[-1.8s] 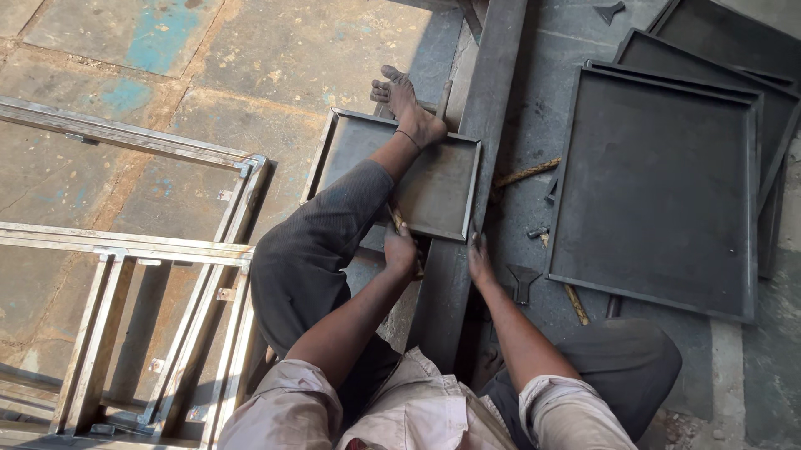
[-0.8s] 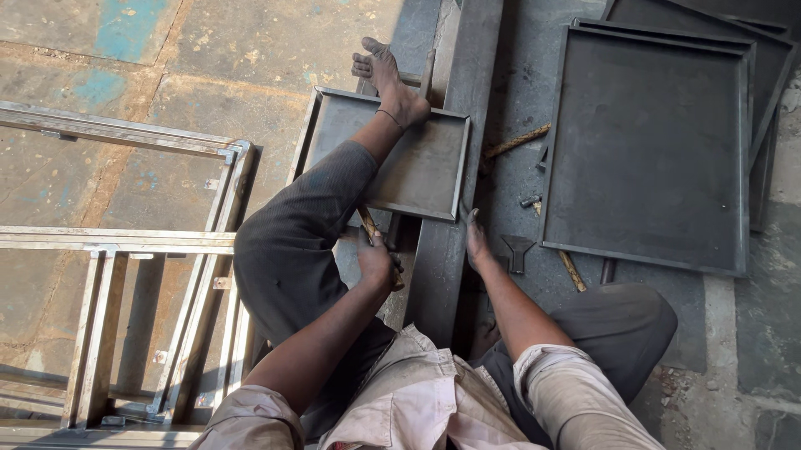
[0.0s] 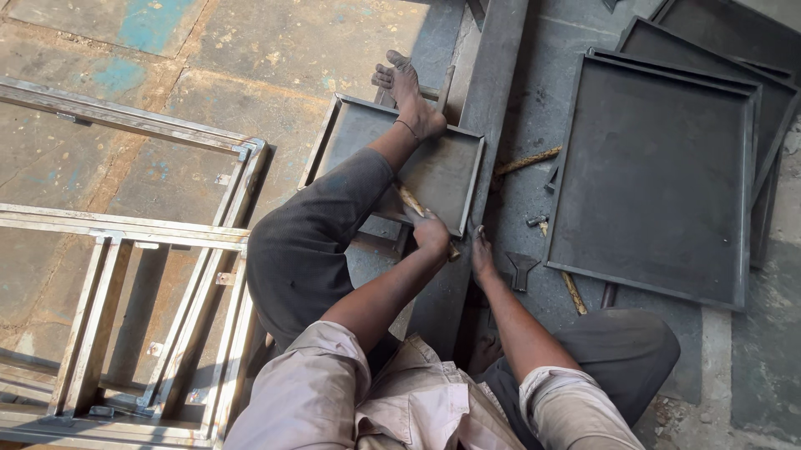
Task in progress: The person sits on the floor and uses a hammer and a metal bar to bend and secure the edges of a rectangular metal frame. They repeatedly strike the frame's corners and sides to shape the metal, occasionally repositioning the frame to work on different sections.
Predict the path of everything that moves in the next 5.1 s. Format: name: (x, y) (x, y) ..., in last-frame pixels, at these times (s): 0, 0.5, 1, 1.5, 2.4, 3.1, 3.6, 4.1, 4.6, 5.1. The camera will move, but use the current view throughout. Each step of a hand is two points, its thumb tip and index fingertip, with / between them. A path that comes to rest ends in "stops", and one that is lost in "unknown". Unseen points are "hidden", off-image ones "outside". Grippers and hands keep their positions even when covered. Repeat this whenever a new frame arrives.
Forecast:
small rectangular metal tray: (394, 166) (394, 166) (394, 166) (394, 166) (408, 133) (401, 161) (407, 149) (419, 140) (416, 144) (410, 148)
ball-peen hammer with long yellow handle: (417, 210) (396, 215) (417, 248) (504, 243) (485, 242) (500, 191) (518, 170) (517, 200) (508, 202) (508, 202)
left hand: (422, 206)/(398, 199) (402, 226)/(389, 218) (425, 266)/(408, 252) (435, 200)/(435, 181) (435, 189)/(438, 167) (436, 212)/(449, 190) (437, 211)/(448, 188) (443, 202)/(455, 179) (438, 206)/(450, 183) (437, 208)/(449, 187)
right hand: (480, 220)/(473, 221) (474, 227)/(467, 219) (472, 222)/(467, 220) (498, 232)/(498, 224) (473, 257)/(488, 259) (492, 200)/(505, 209) (505, 175)/(515, 184) (490, 227)/(495, 225) (466, 235)/(472, 237) (492, 209)/(493, 216)

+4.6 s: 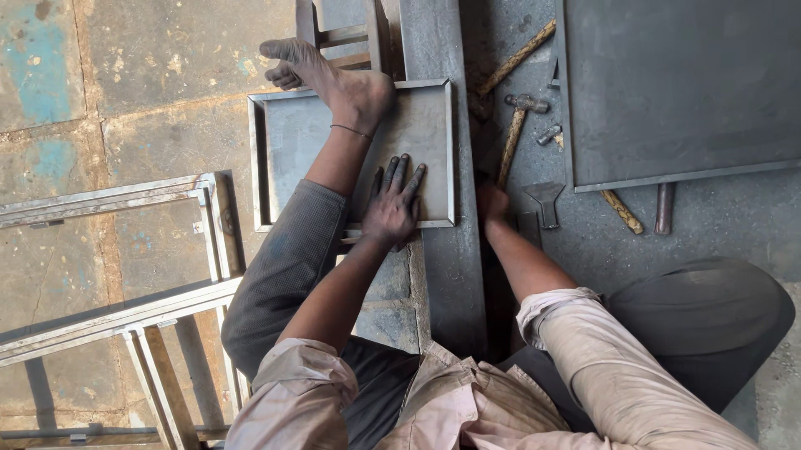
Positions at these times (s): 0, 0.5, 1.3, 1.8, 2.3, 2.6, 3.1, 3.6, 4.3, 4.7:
flat metal bending bar with hooked end: hidden (500, 170) (512, 207) (512, 210) (509, 195) (510, 193) (509, 188) (511, 177) (514, 166) (511, 148)
right hand: (475, 182)/(483, 180) (492, 155)/(496, 160) (473, 215)/(495, 207) (467, 222)/(496, 205) (463, 218)/(497, 203) (463, 206)/(498, 193) (465, 205)/(500, 190) (467, 186)/(503, 174) (467, 180)/(505, 166) (464, 162)/(505, 150)

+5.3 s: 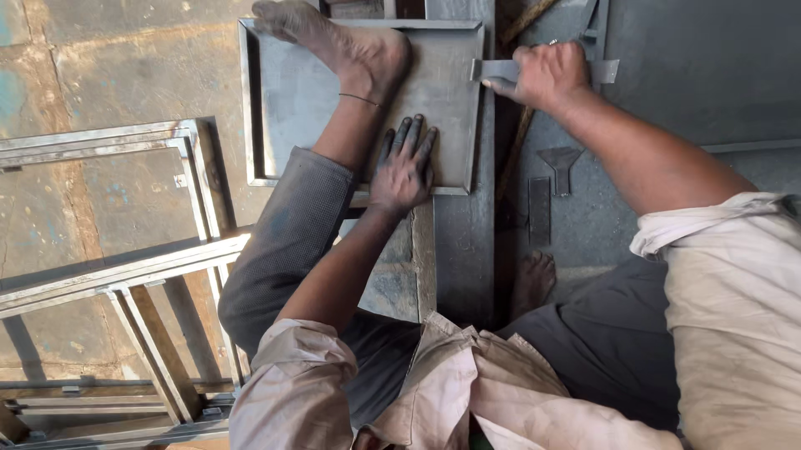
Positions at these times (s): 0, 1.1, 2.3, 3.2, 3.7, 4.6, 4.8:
small rectangular metal tray: (362, 106) (371, 143) (365, 147) (434, 93) (424, 117) (396, 138) (393, 146)
ball-peen hammer with long yellow handle: (519, 138) (519, 138) (519, 138) (582, 121) (590, 249) (570, 268) (561, 288)
flat metal bending bar with hooked end: (544, 71) (549, 105) (504, 170) (586, 188) stops
right hand: (492, 113)/(537, 97) (495, 121)/(539, 107) (481, 174)/(501, 177) (528, 151)/(540, 148) (545, 251)/(555, 227) (555, 261)/(565, 238) (565, 263)/(566, 250)

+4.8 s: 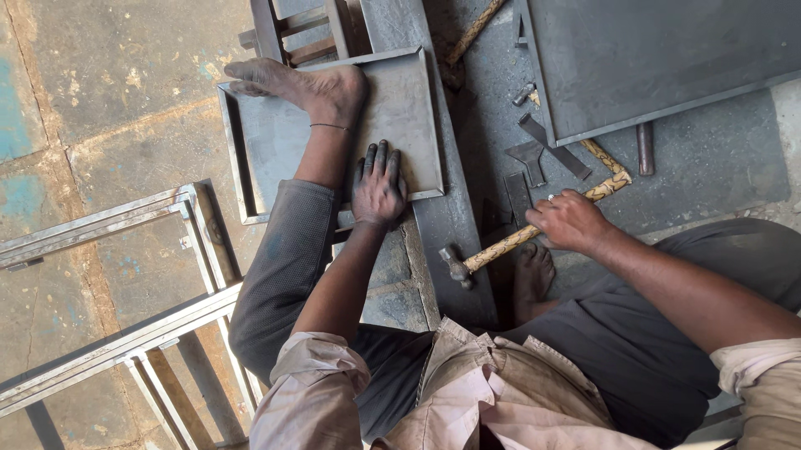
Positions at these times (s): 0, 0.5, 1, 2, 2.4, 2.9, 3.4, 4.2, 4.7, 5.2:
small rectangular metal tray: (332, 135) (328, 133) (323, 145) (336, 196) (375, 337) (375, 337) (333, 164) outside outside outside
ball-peen hammer with long yellow handle: (526, 233) (527, 199) (524, 196) (517, 131) stops
left hand: (399, 175)/(394, 146) (399, 174)/(393, 146) (401, 175)/(394, 148) (418, 183)/(412, 161) (423, 241)/(415, 220) (538, 215)/(536, 177) (403, 115)/(373, 119) (690, 180)/(743, 143) (625, 219)/(651, 202) (409, 135)/(403, 120)
right hand: (542, 221)/(540, 209) (541, 195)/(545, 188) (538, 204)/(540, 186) (523, 165)/(540, 132) (629, 242)/(633, 232) (689, 338)/(701, 311) (652, 290)/(670, 251) (754, 343)/(770, 286) (783, 327)/outside (704, 391)/(691, 400)

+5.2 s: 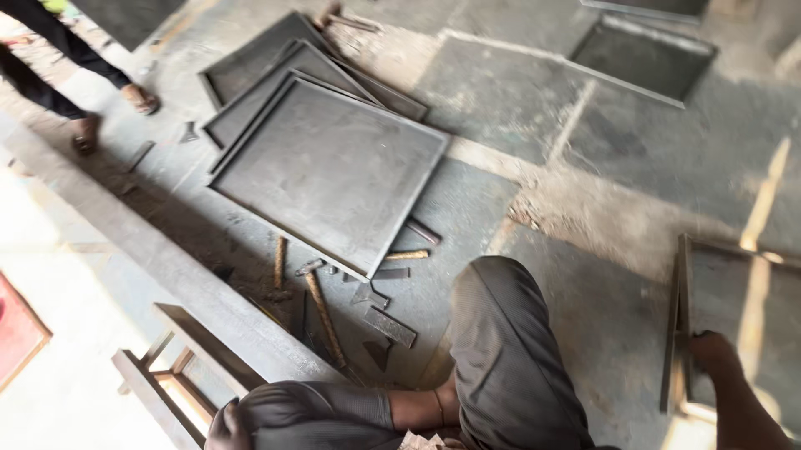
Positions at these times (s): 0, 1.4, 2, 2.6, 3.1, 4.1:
larger metal tray with unfolded corner tabs: (747, 331) (185, 417) (207, 441) (214, 442) outside (156, 398)
left hand: (247, 390)/(242, 385) (377, 347)/(367, 339) outside outside (231, 401)/(206, 386) (262, 363)/(229, 359)
right hand: (666, 334)/(687, 350) (223, 436)/(242, 401) (370, 328)/(375, 303) (400, 319)/(400, 288) (408, 312)/(415, 290) (292, 324)/(279, 329)

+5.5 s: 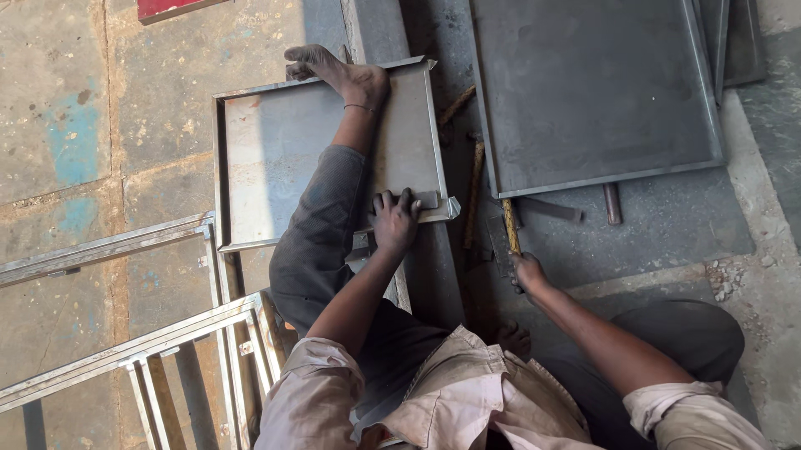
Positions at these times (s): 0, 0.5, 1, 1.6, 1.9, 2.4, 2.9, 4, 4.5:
smaller ball-peen hammer with yellow handle: (512, 229) (509, 271) (493, 264) (529, 253) (529, 267) (512, 272) (491, 264) (542, 260) (591, 250)
short flat steel block: (419, 201) (433, 215) (427, 210) (427, 207) (433, 211) (433, 214) (433, 206) (433, 205) (434, 199)
left hand: (420, 206)/(409, 194) (421, 208)/(406, 211) (423, 204)/(399, 198) (425, 204)/(399, 201) (434, 229)/(410, 202) (431, 227)/(412, 203) (432, 224)/(412, 199) (432, 202)/(406, 199) (431, 204)/(402, 203)
right hand: (505, 257)/(505, 264) (511, 279)/(507, 285) (515, 266)/(509, 278) (547, 261)/(542, 275) (529, 274)/(523, 284) (531, 272)/(526, 285) (502, 286)/(498, 296) (528, 276)/(520, 287) (547, 273)/(537, 284)

